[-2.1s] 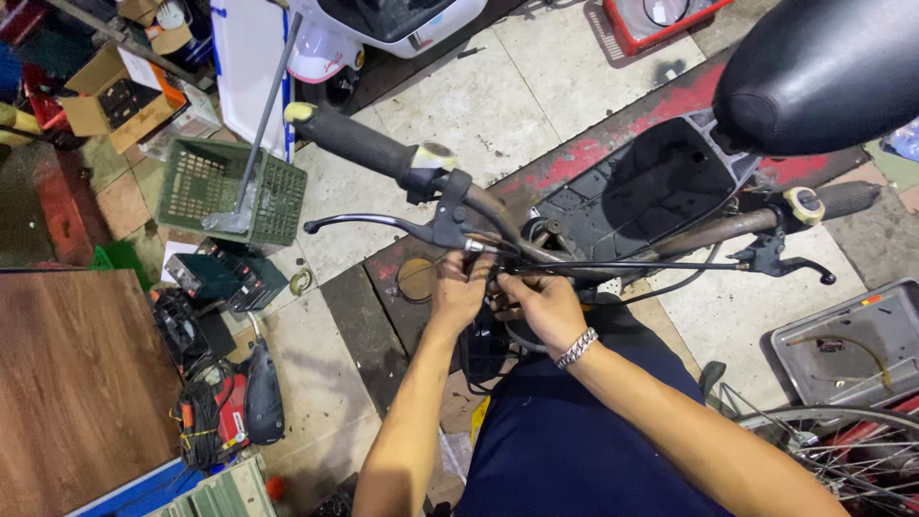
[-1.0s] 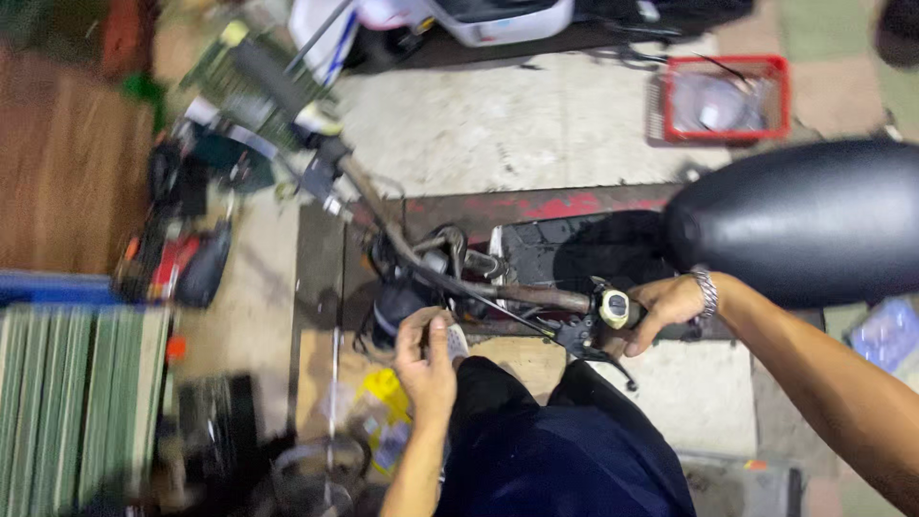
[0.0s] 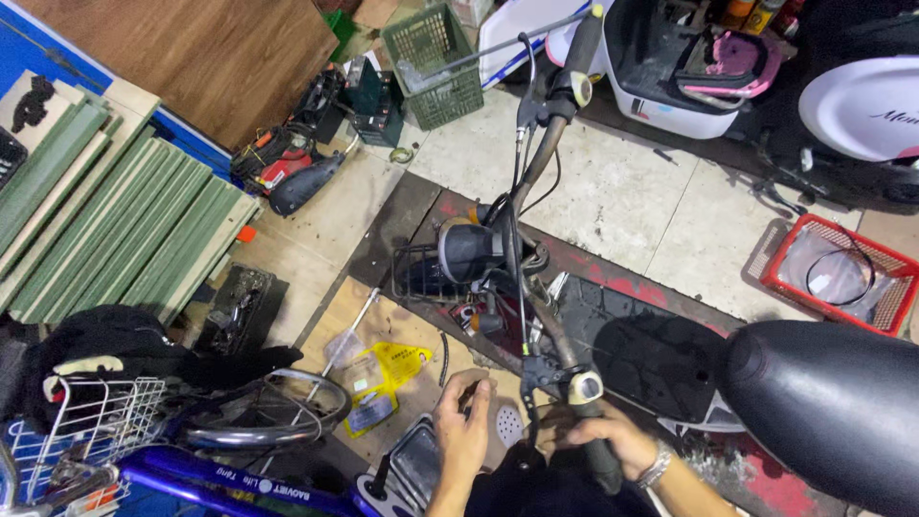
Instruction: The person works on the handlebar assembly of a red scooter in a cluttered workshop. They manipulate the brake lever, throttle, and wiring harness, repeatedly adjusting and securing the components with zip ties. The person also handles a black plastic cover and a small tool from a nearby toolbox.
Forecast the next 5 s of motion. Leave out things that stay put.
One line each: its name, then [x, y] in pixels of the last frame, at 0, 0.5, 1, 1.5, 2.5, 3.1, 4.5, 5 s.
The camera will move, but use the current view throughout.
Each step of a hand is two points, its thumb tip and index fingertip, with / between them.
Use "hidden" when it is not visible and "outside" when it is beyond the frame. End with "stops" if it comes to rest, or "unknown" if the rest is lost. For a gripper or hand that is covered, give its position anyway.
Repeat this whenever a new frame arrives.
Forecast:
scooter handlebar with black grips and brake levers: [514, 237] [508, 263] [496, 276] [502, 263] [444, 211] [452, 172] [435, 168] [434, 171]
black brake cable: [513, 230] [517, 268] [503, 275] [439, 109] stops
left hand: [485, 382]/[483, 376] [520, 244]/[502, 261] [510, 256]/[504, 264] [441, 335]/[447, 352] [454, 381]/[444, 371] [412, 275]/[412, 272] [418, 230]/[412, 224] [400, 232]/[399, 227]
right hand: [574, 435]/[549, 412] [620, 437]/[616, 436] [602, 451]/[603, 442] [586, 461]/[551, 433] [462, 358]/[455, 341] [497, 326]/[483, 300] [487, 340]/[480, 313] [485, 343]/[474, 317]

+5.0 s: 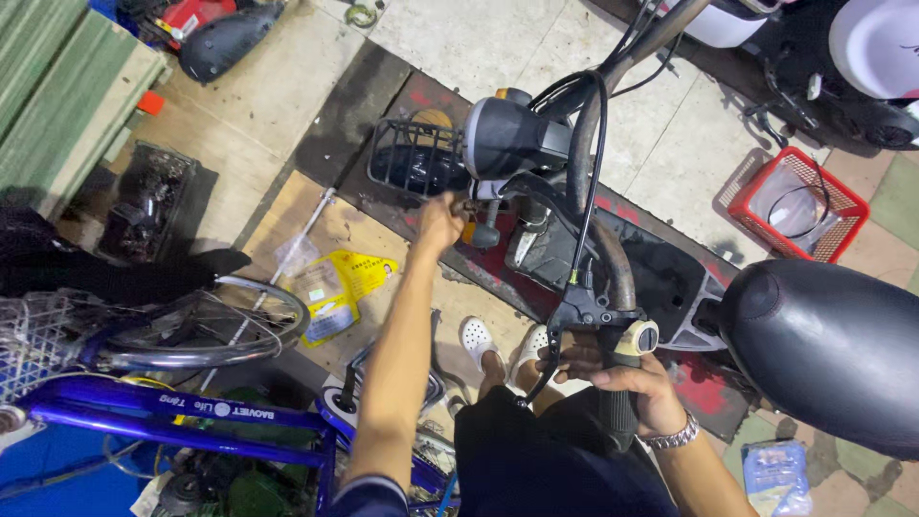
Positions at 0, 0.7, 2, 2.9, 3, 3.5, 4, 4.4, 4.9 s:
scooter handlebar with black grips and brake levers: [582, 158] [571, 174] [595, 145] [595, 213] [588, 203] [564, 165] [554, 153] [547, 143] [513, 185]
black brake cable: [597, 79] [582, 166] [575, 148] [575, 148] [575, 148] [558, 150] [551, 160] [544, 155] [504, 139]
left hand: [461, 200]/[460, 194] [601, 120]/[581, 142] [548, 359]/[533, 346] [480, 241]/[467, 233] [483, 198]/[470, 178] [516, 150]/[528, 135] [562, 124]/[566, 134] [557, 125]/[555, 138] [505, 178]/[509, 135]
right hand: [603, 384]/[575, 340] [590, 370]/[585, 361] [529, 330]/[529, 337] [647, 357]/[675, 316] [612, 323]/[641, 280] [558, 244]/[574, 232] [554, 232]/[567, 233] [547, 220]/[562, 211] [507, 175]/[533, 169]

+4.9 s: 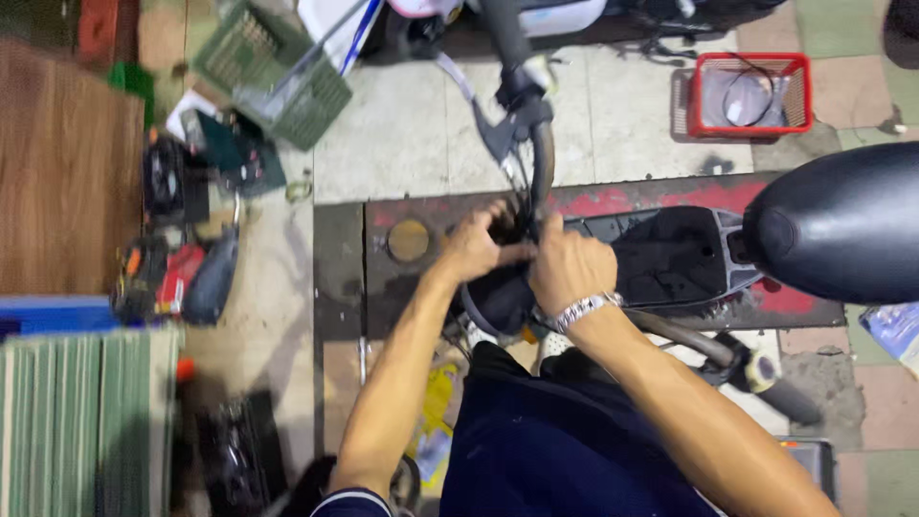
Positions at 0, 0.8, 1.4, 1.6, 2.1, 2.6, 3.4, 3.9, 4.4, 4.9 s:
scooter handlebar with black grips and brake levers: [546, 251] [583, 268] [588, 249] [568, 233] [533, 196] [552, 194] [566, 179] [662, 19] stops
black brake cable: [520, 230] [538, 330] [539, 297] [520, 264] [444, 185] [471, 144] [489, 106] [655, 221] stops
left hand: [536, 251]/[513, 217] [548, 354]/[529, 344] [492, 329]/[490, 314] [476, 300]/[472, 291] [431, 262]/[404, 235] [444, 222]/[429, 189] [432, 216]/[429, 202] [378, 264]/[380, 255] [380, 264]/[386, 261] [298, 244]/[306, 241]
right hand: [539, 251]/[555, 233] [560, 344]/[570, 332] [811, 260]/[806, 266] [791, 268]/[786, 281] [658, 354]/[679, 335] [593, 386]/[597, 381] [578, 379]/[578, 373] [582, 352]/[619, 335] [405, 346]/[426, 314] [289, 247]/[308, 229]

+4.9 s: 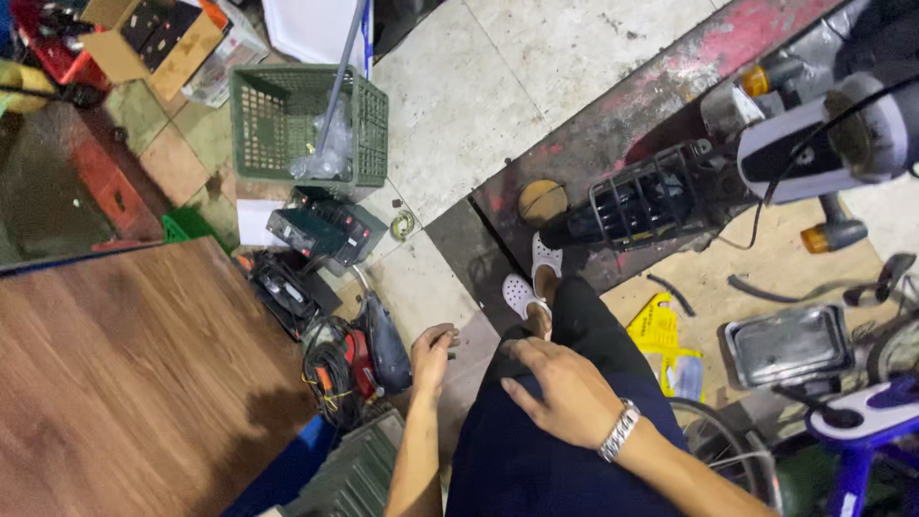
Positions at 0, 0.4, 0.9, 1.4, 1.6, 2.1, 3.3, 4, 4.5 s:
left hand: [448, 333]/[451, 325] [423, 289]/[426, 283] [475, 154]/[482, 148] [462, 67]/[470, 71] [478, 53]/[484, 59] [584, 43]/[591, 45] outside outside outside
right hand: [506, 385]/[508, 351] [456, 303]/[466, 276] [487, 183]/[508, 169] [476, 119]/[503, 118] [495, 108]/[525, 116] [509, 191]/[527, 204] [644, 95]/[681, 124] [637, 26]/[667, 53] [642, 9]/[654, 37]

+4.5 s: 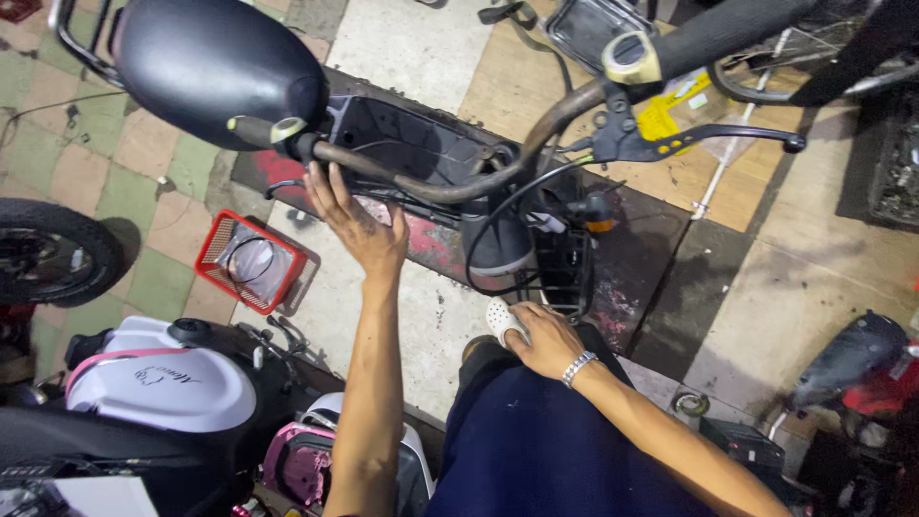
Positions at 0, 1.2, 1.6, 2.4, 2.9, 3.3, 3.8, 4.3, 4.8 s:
scooter handlebar with black grips and brake levers: [467, 191] [458, 185] [492, 166] [558, 135] [552, 115] [548, 98] [547, 51] [566, 2] [535, 29]
black brake cable: [470, 258] [470, 258] [470, 258] [470, 258] [470, 258] [470, 258] [494, 175] [517, 94] [524, 85]
left hand: [387, 199]/[330, 166] [308, 192]/[282, 180] [381, 263]/[358, 272] [517, 239]/[548, 249] [575, 186]/[598, 203] [561, 177]/[585, 193] [606, 180]/[625, 175] [581, 189]/[611, 185] [576, 200]/[589, 173]
right hand: [509, 335]/[513, 310] [514, 358]/[518, 331] [535, 359]/[534, 332] [567, 353]/[562, 328] [566, 347]/[561, 319] [615, 166]/[617, 145] [563, 134]/[561, 70] [537, 199]/[529, 133] [562, 211]/[539, 119]

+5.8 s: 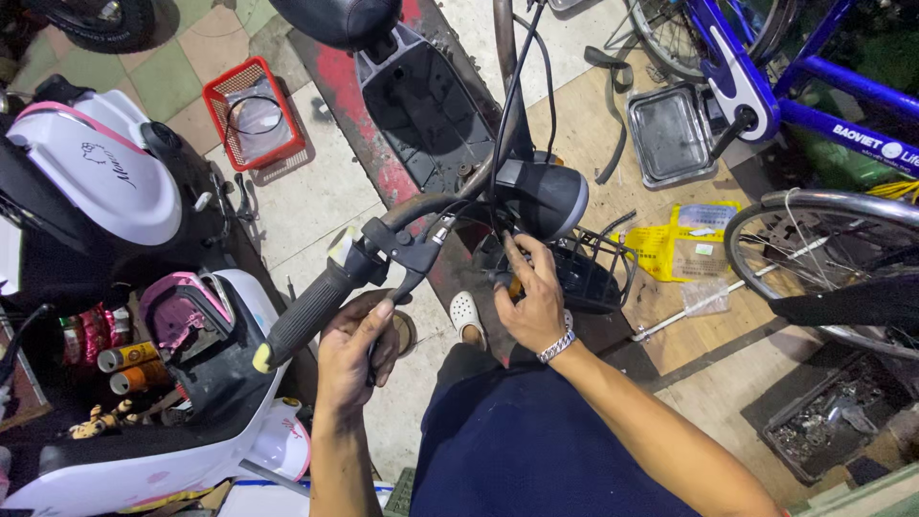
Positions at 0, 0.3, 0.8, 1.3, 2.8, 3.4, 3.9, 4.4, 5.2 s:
scooter handlebar with black grips and brake levers: [488, 169] [488, 164] [430, 196] [429, 176] [443, 187] stops
black brake cable: [494, 201] [489, 209] [361, 317] [286, 290] [278, 265] [383, 242] [384, 213] [383, 207] [415, 198]
left hand: [385, 307]/[404, 302] [364, 308]/[375, 302] [251, 274]/[266, 259] [231, 173]/[241, 182] [358, 191]/[368, 188] [456, 257]/[452, 255] [448, 214]/[442, 209] stops
right hand: [501, 286]/[505, 236] [492, 287]/[494, 236] [457, 273]/[459, 265] [439, 287]/[443, 280] [440, 285]/[443, 273] [507, 291]/[511, 267] [515, 263]/[521, 261] [545, 254]/[549, 239] [513, 276]/[532, 262]

